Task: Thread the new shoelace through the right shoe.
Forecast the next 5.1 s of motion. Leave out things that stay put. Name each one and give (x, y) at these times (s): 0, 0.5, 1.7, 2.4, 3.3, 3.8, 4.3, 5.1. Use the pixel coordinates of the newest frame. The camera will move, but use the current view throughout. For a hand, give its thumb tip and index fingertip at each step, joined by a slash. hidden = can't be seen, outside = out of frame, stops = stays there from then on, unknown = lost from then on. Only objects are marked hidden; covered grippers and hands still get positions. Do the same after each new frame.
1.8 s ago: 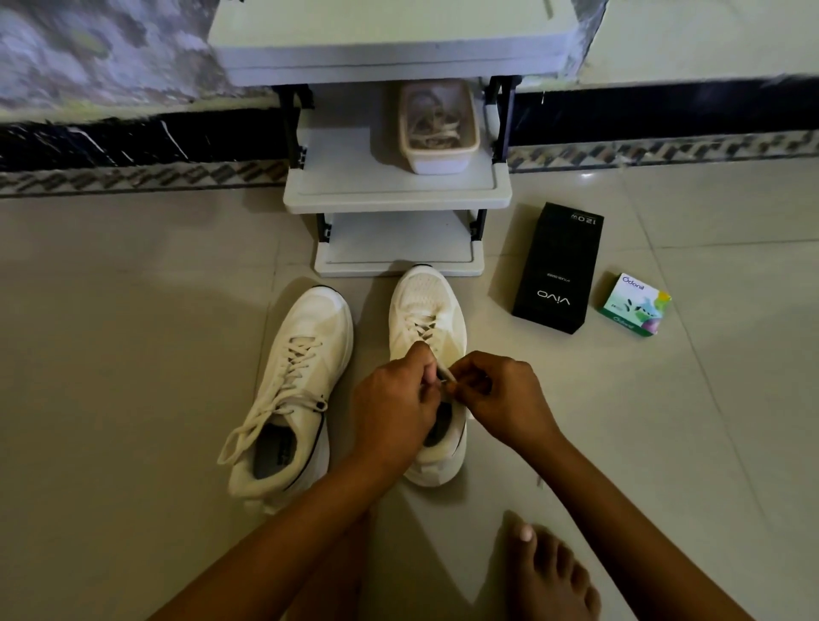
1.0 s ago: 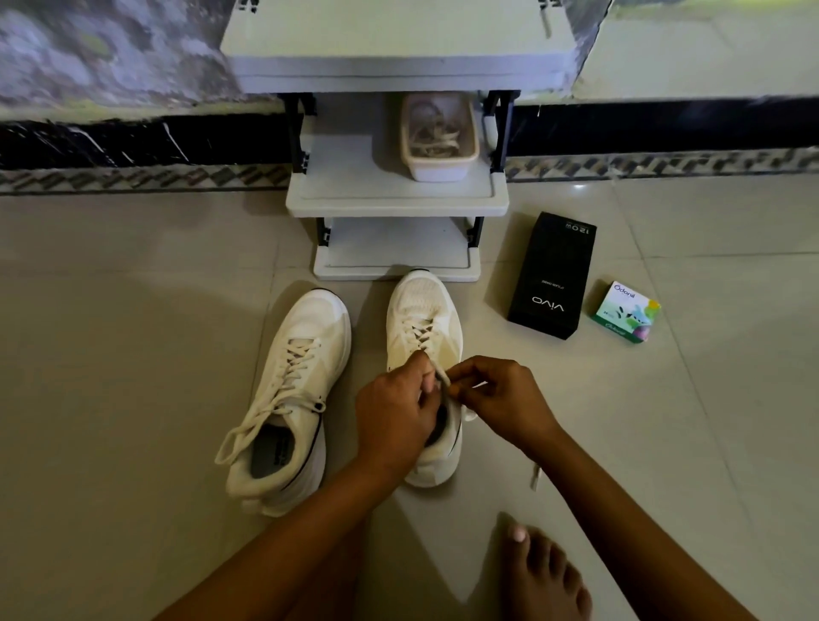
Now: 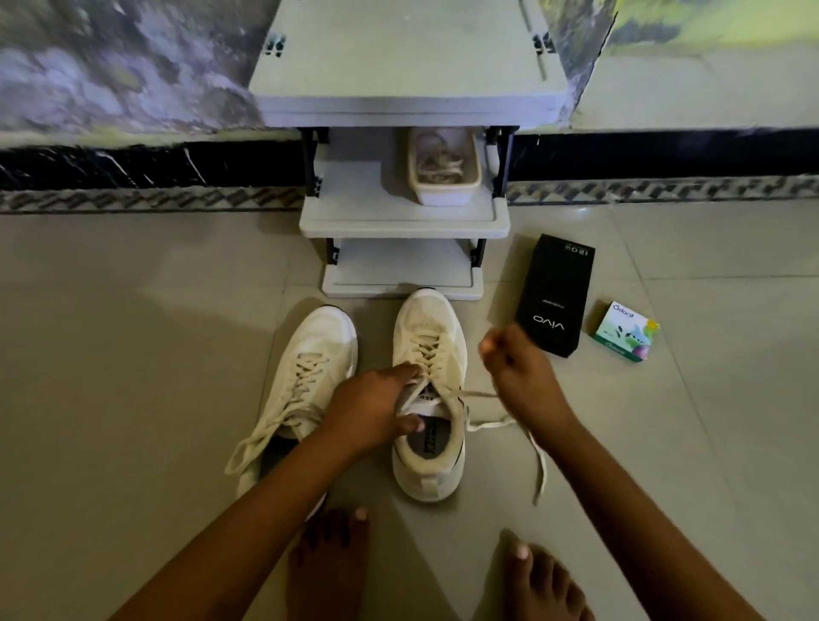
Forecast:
white shoelace: (450, 391) (459, 384) (459, 395) (457, 374) (437, 387) (425, 382) stops
left hand: (427, 417)/(422, 358) (428, 405)/(424, 356) (432, 411)/(423, 359) (441, 376)/(449, 382) (412, 377)/(424, 363) (419, 392)/(415, 374) (408, 399)/(412, 386) (406, 389)/(414, 387)
right hand: (483, 341)/(479, 345) (502, 315)/(492, 340) (461, 364)/(462, 357) (482, 296)/(463, 291) (462, 386)/(473, 354) (434, 389)/(429, 388) (424, 404)/(432, 424) (419, 406)/(419, 411)

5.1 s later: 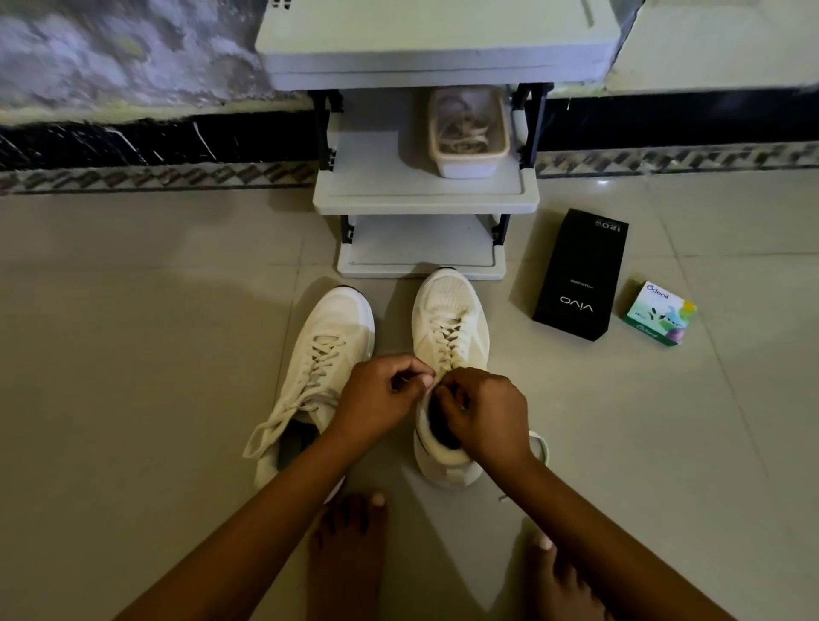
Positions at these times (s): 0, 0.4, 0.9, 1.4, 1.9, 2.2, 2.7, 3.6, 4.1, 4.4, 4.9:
white sneaker (right foot): (449, 366) (450, 374) (449, 374) (439, 371) (440, 383) stops
white shoelace: (443, 366) (431, 369) (442, 368) (440, 366) (452, 368) (444, 372) (439, 376) (443, 371) (435, 329) stops
left hand: (427, 374)/(435, 372) (376, 274)/(392, 284) (423, 332)/(418, 345) (435, 363)/(429, 334) (430, 367)/(424, 355) (395, 290)/(424, 303) (415, 111)/(416, 115) (453, 76)/(461, 65) (421, 275)/(433, 259) (422, 280)/(436, 272) (426, 282)/(438, 286)
right hand: (440, 392)/(440, 397) (454, 401)/(453, 357) (457, 391)/(458, 353) (447, 388)/(462, 379) (484, 369)/(478, 395) (516, 293)/(481, 318) (501, 191)/(506, 150) (462, 127)/(460, 151) (455, 281)/(446, 268) (440, 297)/(438, 293) (447, 296)/(446, 300)

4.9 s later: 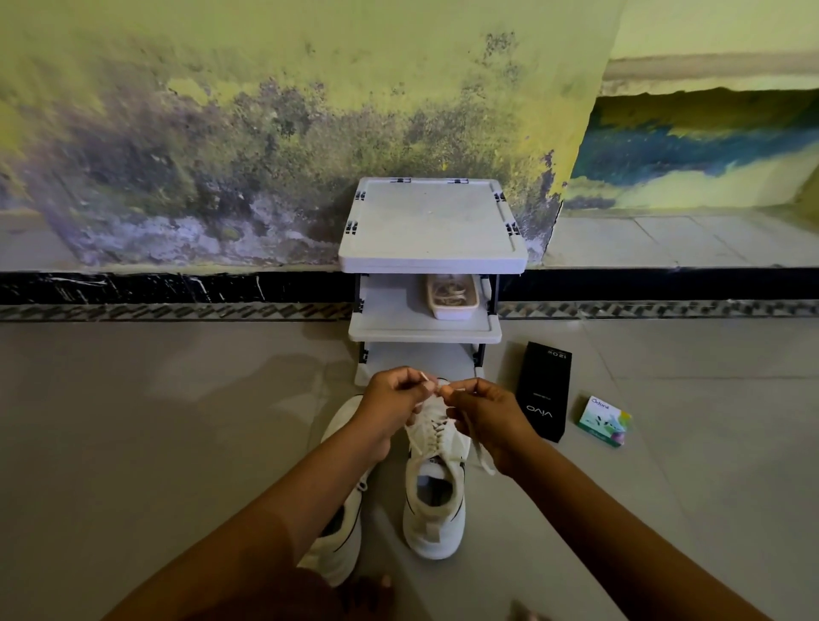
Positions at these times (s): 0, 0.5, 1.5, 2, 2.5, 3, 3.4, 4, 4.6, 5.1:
white shoelace: (436, 412) (440, 412) (443, 416) (438, 393) (436, 452) (436, 451) (442, 459) (448, 462) (442, 446) (446, 450)
left hand: (430, 382)/(438, 384) (429, 388)/(441, 391) (447, 384)/(451, 382) (392, 337)/(399, 348) (361, 439)/(359, 433) (422, 456)/(417, 432) (429, 464)/(423, 470) (428, 442)/(438, 457) (432, 443)/(445, 437) (444, 451)/(454, 442)
right hand: (443, 391)/(443, 393) (447, 386)/(451, 389) (455, 385)/(450, 392) (487, 354)/(482, 368) (506, 437)/(516, 438) (453, 450)/(455, 426) (456, 460)/(457, 454) (473, 450)/(468, 462) (457, 437)/(443, 434) (444, 443)/(447, 443)

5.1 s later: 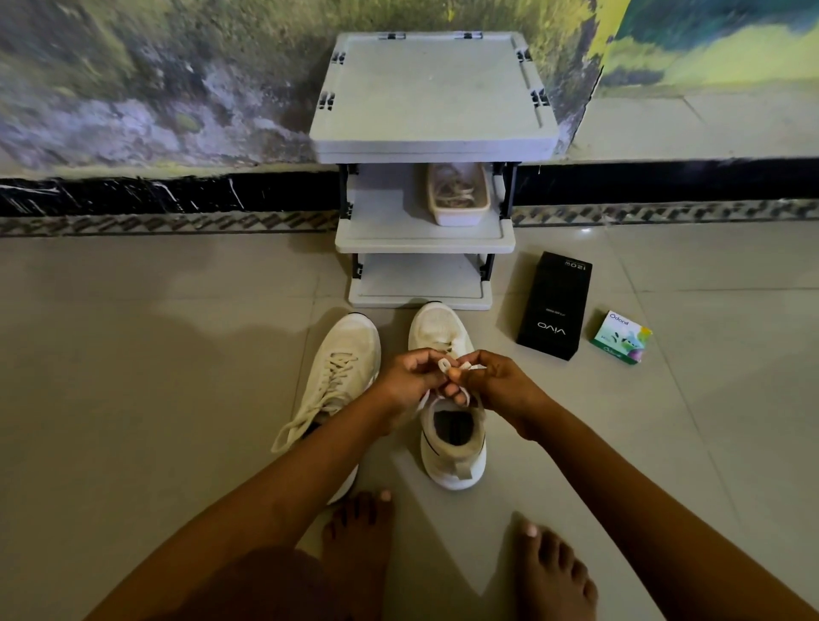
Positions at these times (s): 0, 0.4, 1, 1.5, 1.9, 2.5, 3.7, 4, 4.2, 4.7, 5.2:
white shoelace: (448, 373) (448, 369) (447, 372) (445, 370) (448, 374) (449, 383) (451, 391) (449, 392) (448, 393) (448, 394) (437, 401)
left hand: (446, 373)/(457, 364) (446, 364)/(455, 363) (445, 361)/(452, 369) (453, 376)/(452, 375) (446, 368)/(449, 366) (400, 371)/(403, 374) (387, 382)/(386, 383) (387, 382)/(389, 384) (386, 383)/(389, 385) (391, 381)/(391, 385) (332, 480)/(317, 464)
right hand: (446, 365)/(448, 365) (450, 364)/(457, 372) (452, 363)/(457, 362) (458, 366)/(458, 366) (457, 372)/(456, 372) (494, 377)/(496, 379) (505, 383)/(508, 387) (504, 385)/(509, 389) (504, 384)/(509, 388) (502, 385)/(508, 387) (435, 476)/(431, 422)

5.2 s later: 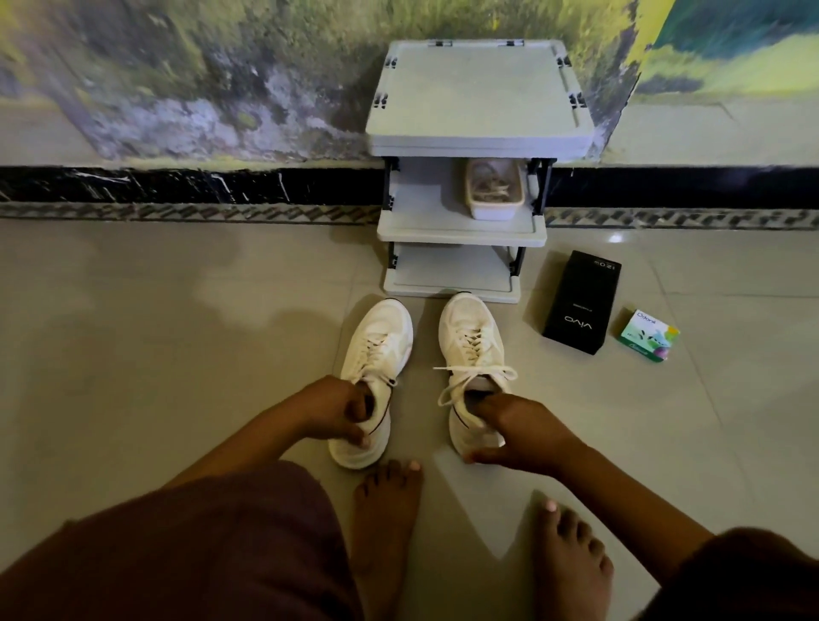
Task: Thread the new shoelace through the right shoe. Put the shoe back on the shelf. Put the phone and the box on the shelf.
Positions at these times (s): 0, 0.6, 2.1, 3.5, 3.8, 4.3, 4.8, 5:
white sneaker (right foot): (473, 375) (472, 372) (517, 62) (517, 86) stops
white sneaker (left foot): (371, 380) (399, 373) (446, 9) hidden hidden hidden hidden hidden
black Vivo phone box: (582, 301) (582, 301) (582, 301) (585, 298) (584, 295) outside hidden hidden
small green and white Odonil box: (649, 335) (649, 335) (649, 335) (639, 336) (650, 334) outside hidden hidden
left hand: (368, 442)/(355, 427) (411, 406)/(425, 373) (453, 66)/(453, 42) (614, 332)/(583, 271) (611, 327)/(583, 273) outside unknown
right hand: (463, 445)/(460, 398) (462, 424)/(454, 397) (508, 61)/(510, 39) (640, 346)/(663, 303) (651, 341)/(675, 307) outside unknown

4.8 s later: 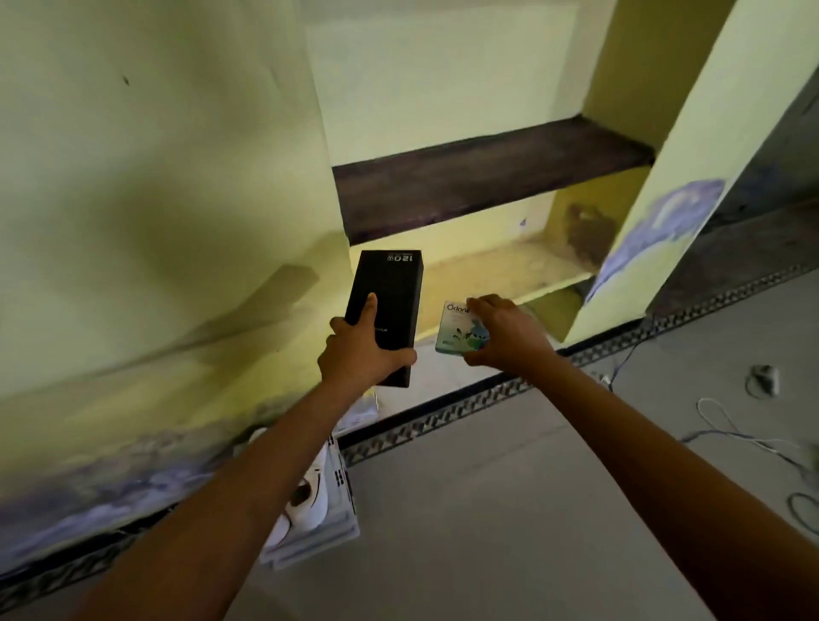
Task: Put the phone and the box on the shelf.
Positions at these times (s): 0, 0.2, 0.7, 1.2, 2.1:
black Vivo phone box: (385, 314) (387, 270) (391, 190) (357, 176) (348, 174)
small green and white Odonil box: (462, 329) (475, 276) (451, 187) (417, 170) (369, 171)
left hand: (414, 350)/(369, 289) (414, 305)/(369, 245) (416, 208)/(377, 171) (391, 185)/(344, 166) (379, 191)/(352, 169)
right hand: (462, 354)/(467, 293) (477, 302)/(479, 240) (452, 208)/(452, 160) (422, 185)/(414, 152) (378, 175)/(368, 164)

